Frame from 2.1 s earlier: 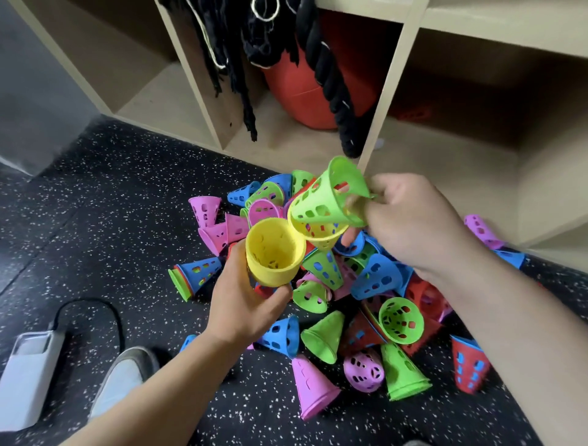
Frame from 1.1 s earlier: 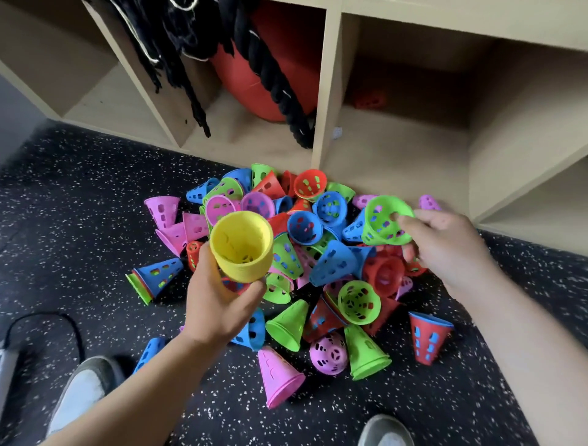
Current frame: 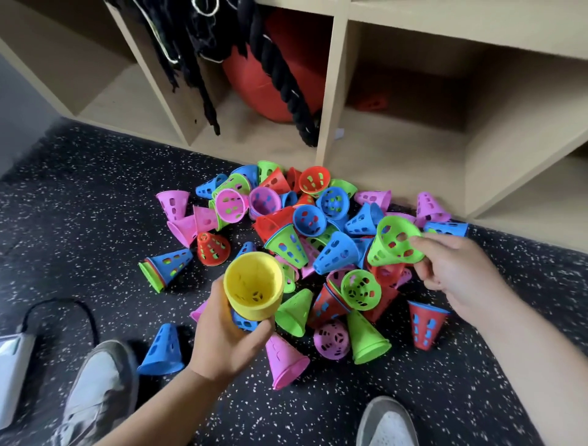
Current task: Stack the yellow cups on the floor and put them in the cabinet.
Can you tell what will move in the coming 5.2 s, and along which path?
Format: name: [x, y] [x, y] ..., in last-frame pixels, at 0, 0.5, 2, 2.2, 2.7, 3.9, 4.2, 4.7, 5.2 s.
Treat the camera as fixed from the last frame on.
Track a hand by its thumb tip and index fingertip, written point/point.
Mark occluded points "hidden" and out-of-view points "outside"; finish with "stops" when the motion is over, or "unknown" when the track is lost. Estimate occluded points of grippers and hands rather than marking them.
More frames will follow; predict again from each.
stack of yellow cups: [254, 285] [260, 279] [270, 285] [262, 281] [242, 262] [270, 239] [261, 234] [253, 233] [258, 235]
green perforated cup: [395, 242] [358, 284] stops
nested pink cups: hidden hidden hidden hidden hidden hidden hidden [307, 211] [342, 228]
red perforated cup: hidden hidden hidden hidden hidden hidden [298, 206] [300, 202] [316, 220]
left hand: [272, 317]/[248, 270] [277, 312]/[255, 265] [286, 313]/[268, 268] [276, 310]/[259, 266] [263, 288]/[233, 250] [290, 265]/[260, 222] [282, 260]/[255, 219] [275, 261]/[246, 221] [280, 264]/[251, 219]
right hand: [409, 239]/[405, 247] [406, 301]/[408, 287] [373, 251]/[369, 241] [352, 229]/[345, 221] [255, 288]/[251, 230] [312, 197]/[306, 201] [309, 205]/[306, 207] [322, 200]/[322, 203] [354, 214]/[343, 207]

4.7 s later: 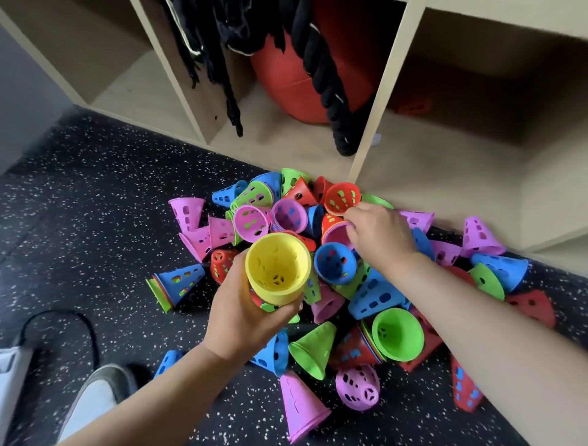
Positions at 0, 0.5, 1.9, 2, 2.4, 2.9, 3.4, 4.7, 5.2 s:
stack of yellow cups: [277, 267] [285, 271] [299, 286] [296, 284] [299, 282] [272, 295] [251, 284] [327, 307] [337, 319]
nested pink cups: [338, 235] [385, 266] [362, 277] [358, 272] [331, 237] [352, 231] [399, 246] [340, 277] [340, 277]
red perforated cup: [331, 223] [352, 253] [298, 242] stops
yellow perforated cup: hidden [372, 265] [314, 285] [310, 282] hidden hidden hidden hidden hidden
red perforated cup: hidden [378, 265] [331, 282] [328, 278] [336, 287] [336, 287] [336, 287] hidden hidden
left hand: [301, 301]/[271, 253] [308, 307]/[278, 253] [337, 318]/[303, 264] [331, 317]/[299, 261] [319, 310]/[284, 260] [295, 325]/[265, 278] [285, 314]/[242, 271] [356, 349]/[326, 295] [361, 359]/[333, 297]
right hand: [357, 224]/[357, 227] [401, 251]/[390, 244] [365, 264]/[372, 269] [362, 262]/[370, 274] [356, 249]/[368, 271] [373, 246]/[374, 262] [417, 256]/[429, 268] [526, 338]/[516, 337] [457, 346]/[462, 315]

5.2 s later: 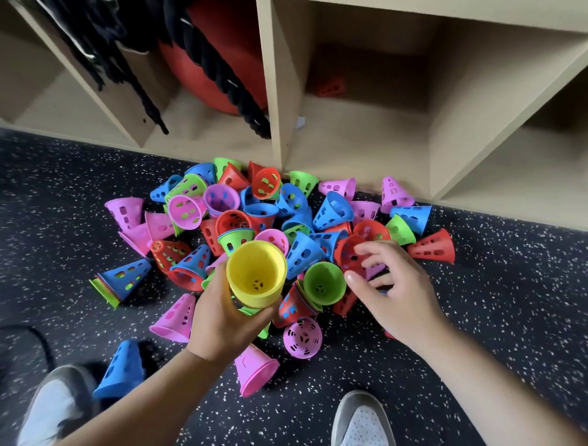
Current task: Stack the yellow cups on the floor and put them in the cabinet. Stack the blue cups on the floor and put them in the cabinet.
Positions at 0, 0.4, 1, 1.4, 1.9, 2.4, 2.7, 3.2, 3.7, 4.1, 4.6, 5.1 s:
stack of yellow cups: [256, 273] [254, 269] [234, 278] [292, 277] [327, 257] [328, 254] [331, 224] [376, 169] outside outside outside outside
left hand: [282, 303]/[249, 254] [271, 302]/[237, 253] [247, 316]/[212, 275] [300, 314]/[265, 266] [332, 299]/[292, 237] [324, 302]/[276, 223] [351, 256]/[288, 172] [363, 205]/[339, 153] outside outside outside [294, 145]/[285, 83]
right hand: [349, 272]/[355, 248] [311, 285]/[319, 237] [352, 287]/[361, 253] [328, 322]/[327, 273] [332, 301]/[319, 264] [334, 289]/[316, 254] [335, 245]/[326, 224] [435, 135]/[450, 123] outside outside outside [372, 143]/[387, 74]

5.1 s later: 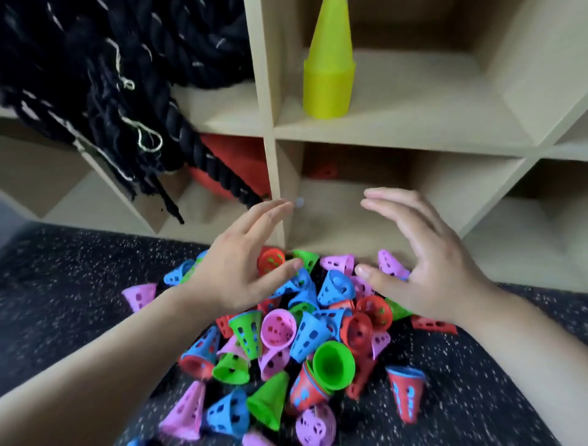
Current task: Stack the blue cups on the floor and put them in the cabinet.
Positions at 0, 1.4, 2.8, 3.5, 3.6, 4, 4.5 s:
stack of blue cups: [311, 337] [298, 330] [298, 319] [279, 318] [282, 318] [263, 317] [263, 315]
blue perforated cup: [336, 288] [336, 288] [336, 288] [317, 284] [293, 303] hidden hidden
blue perforated cup: hidden [295, 278] [295, 278] [295, 278] [295, 278] [295, 278] [299, 262]
left hand: [299, 256]/[289, 204] [312, 349]/[284, 312] [315, 338]/[279, 294] [298, 331]/[273, 299] [300, 332]/[275, 299] [282, 330]/[255, 298] [281, 328]/[256, 297]
right hand: [362, 258]/[368, 202] [336, 333]/[351, 327] [320, 331]/[314, 289] [335, 290]/[335, 287] [305, 316]/[304, 300] [306, 291]/[305, 276] [326, 267]/[323, 263]

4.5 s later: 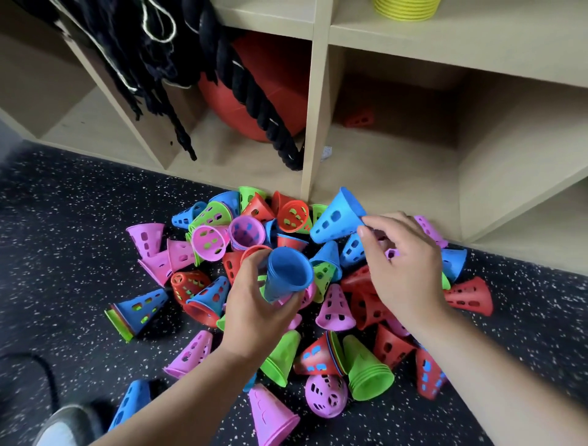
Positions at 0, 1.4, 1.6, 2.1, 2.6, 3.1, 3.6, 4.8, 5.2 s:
stack of blue cups: [288, 273] [286, 269] [282, 269] [279, 272] [284, 271] [259, 267] [252, 266] [231, 264] [232, 262]
blue perforated cup: [326, 257] [326, 257] [326, 257] [330, 253] [313, 243] hidden hidden hidden hidden
blue perforated cup: [290, 237] [290, 237] [290, 237] [290, 237] [291, 238] [291, 238] [311, 236] hidden hidden
blue perforated cup: [271, 229] [271, 229] [271, 229] [271, 229] [271, 229] [271, 229] [271, 229] [265, 229] [261, 205]
left hand: [304, 289]/[279, 252] [301, 287]/[273, 251] [296, 288]/[267, 249] [292, 290]/[266, 253] [297, 291]/[273, 251] [276, 289]/[246, 252] [265, 287]/[237, 251] [245, 287]/[215, 253] [245, 285]/[215, 251]
right hand: [368, 227]/[364, 221] [345, 260]/[343, 249] [331, 272]/[339, 260] [343, 253]/[344, 252] [335, 225]/[331, 229] [299, 245]/[295, 241] [319, 237]/[322, 237] [269, 229]/[263, 227] [290, 214]/[285, 200]

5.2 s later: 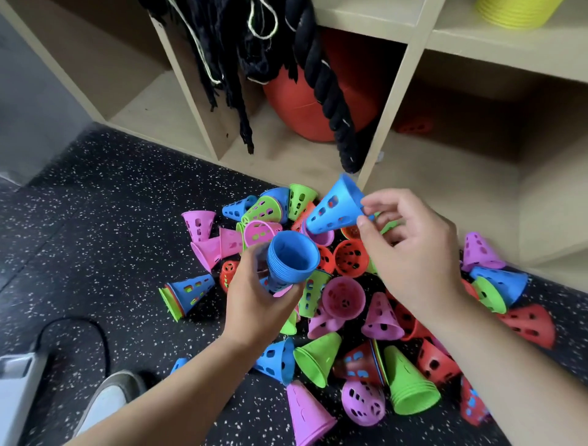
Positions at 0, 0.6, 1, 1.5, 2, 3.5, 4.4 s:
stack of blue cups: [292, 258] [270, 264] [284, 269] [307, 288] [231, 309] [331, 305] [333, 312]
blue perforated cup: hidden [311, 272] [354, 268] hidden hidden hidden hidden
green perforated cup: [312, 292] [309, 292] [338, 287] [333, 287] [333, 287] hidden hidden
blue perforated cup: [277, 360] [277, 360] [277, 360] [277, 360] [266, 353] hidden hidden
blue perforated cup: [179, 364] [179, 364] [179, 364] [179, 364] hidden [180, 389] [201, 367]
left hand: [302, 282]/[279, 245] [284, 287]/[253, 255] [298, 293]/[268, 258] [320, 313]/[288, 275] [245, 337]/[212, 301] [169, 434]/[184, 384] [200, 402]/[219, 351]
right hand: [364, 218]/[364, 203] [323, 280]/[309, 267] [358, 276]/[364, 277] [363, 299]/[363, 287] [275, 358]/[279, 344] [310, 340]/[334, 288] [313, 345]/[336, 298]

